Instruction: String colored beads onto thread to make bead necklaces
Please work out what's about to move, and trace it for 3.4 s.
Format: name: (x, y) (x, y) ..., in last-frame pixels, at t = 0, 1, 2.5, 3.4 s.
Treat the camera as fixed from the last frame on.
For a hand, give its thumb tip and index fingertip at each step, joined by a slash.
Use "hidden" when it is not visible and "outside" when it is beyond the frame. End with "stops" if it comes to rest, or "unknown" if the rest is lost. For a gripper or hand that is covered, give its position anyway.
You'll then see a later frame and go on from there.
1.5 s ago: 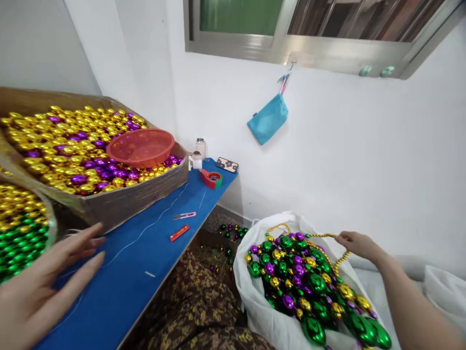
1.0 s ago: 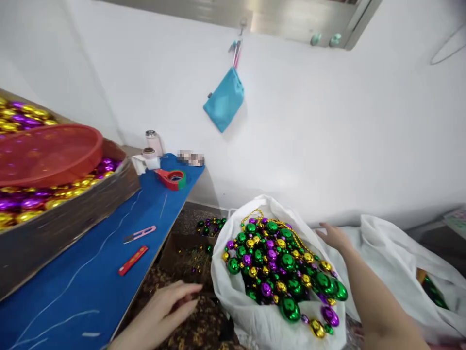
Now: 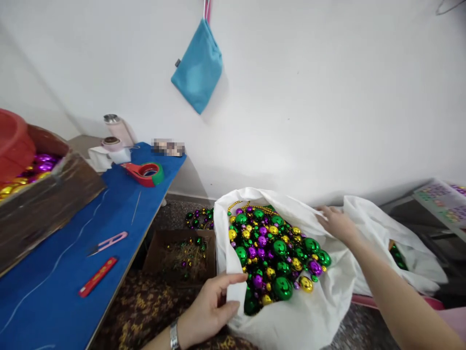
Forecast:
thin white thread: (58, 260) (58, 260) (58, 260) (73, 283)
left hand: (236, 306)/(246, 277) (229, 321)/(244, 292) (182, 346)/(188, 304) outside

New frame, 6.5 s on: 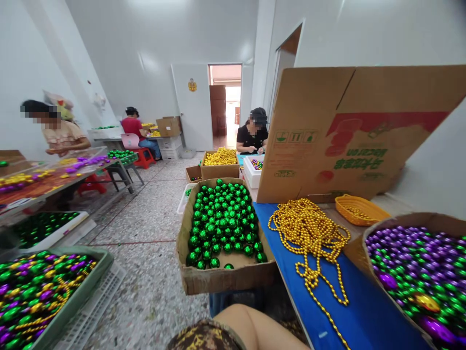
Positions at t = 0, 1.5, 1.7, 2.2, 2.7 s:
long gold bead strand: (307, 233) (305, 226) (310, 224) stops

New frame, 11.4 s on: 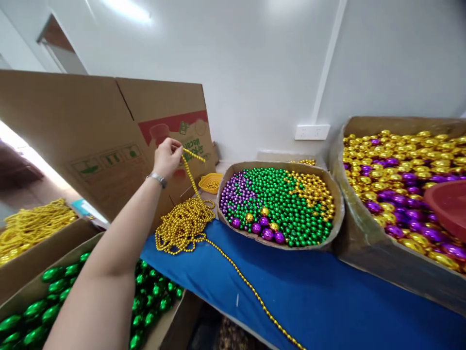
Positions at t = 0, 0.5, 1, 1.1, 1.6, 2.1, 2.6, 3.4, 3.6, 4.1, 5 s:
long gold bead strand: (183, 222) (188, 231) (221, 239) (233, 241) (227, 231) (220, 226) (208, 225) (206, 224) (206, 226) (214, 227) (220, 222)
short gold bead strand: hidden hidden hidden hidden hidden hidden hidden hidden hidden (338, 281) outside
thin white thread: hidden hidden hidden outside outside outside outside outside outside outside (341, 295)
left hand: (184, 151)/(184, 150) (225, 200)/(225, 201) (363, 318)/(362, 317) (325, 265)/(320, 262) (264, 282)/(264, 279) (252, 295)/(253, 300) (242, 295)/(244, 295) (235, 296)/(240, 300) (238, 289)/(241, 293) (272, 278)/(270, 284) (251, 259)/(247, 262)

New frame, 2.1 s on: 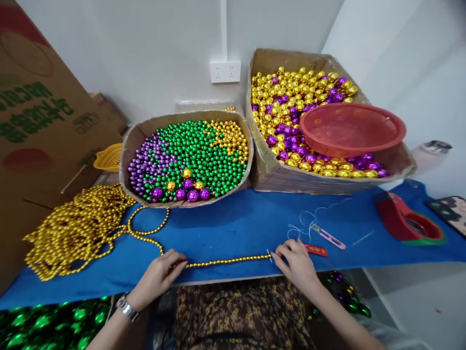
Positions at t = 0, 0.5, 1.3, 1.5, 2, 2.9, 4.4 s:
long gold bead strand: (80, 228) (71, 233) (69, 232) (64, 236) (36, 245) (82, 223) (198, 236)
short gold bead strand: hidden hidden hidden hidden (250, 212) (314, 199) (314, 199)
pink thread snips: (328, 236) (328, 236) (328, 236) (328, 236) (328, 236) (328, 236) (277, 220)
thin white thread: (306, 222) (306, 222) (306, 222) (306, 222) (306, 222) (256, 218) (252, 216)
left hand: (184, 263)/(188, 264) (177, 267)/(180, 266) (170, 272)/(177, 271) (173, 264)/(177, 265) (201, 237)/(201, 242) (182, 229)/(180, 233) (185, 225)/(187, 225)
right hand: (274, 250)/(277, 255) (272, 255)/(275, 256) (272, 256)/(275, 256) (273, 245)/(276, 246) (224, 240)/(219, 230) (312, 246)/(308, 238) (274, 218)/(269, 210)

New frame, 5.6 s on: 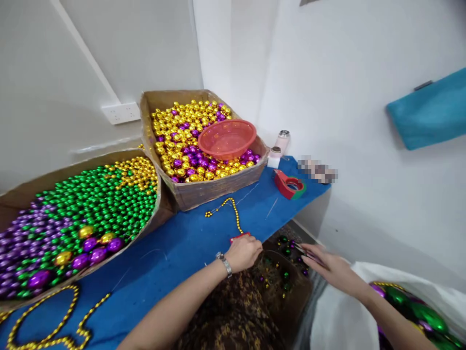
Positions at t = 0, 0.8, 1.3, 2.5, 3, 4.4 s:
short gold bead strand: (233, 203) (234, 204) (233, 203) (222, 214) stops
pink thread snips: (311, 256) (280, 254) (279, 242) (252, 228) stops
thin white thread: hidden hidden hidden (227, 233) (221, 242) (219, 247)
left hand: (260, 248)/(259, 252) (262, 246)/(261, 252) (260, 245)/(260, 251) (212, 242)/(216, 242) stops
right hand: (303, 256)/(296, 249) (279, 255)/(274, 250) (280, 242)/(275, 235) (237, 238)/(232, 238) (227, 248)/(222, 248) (224, 251)/(219, 254)

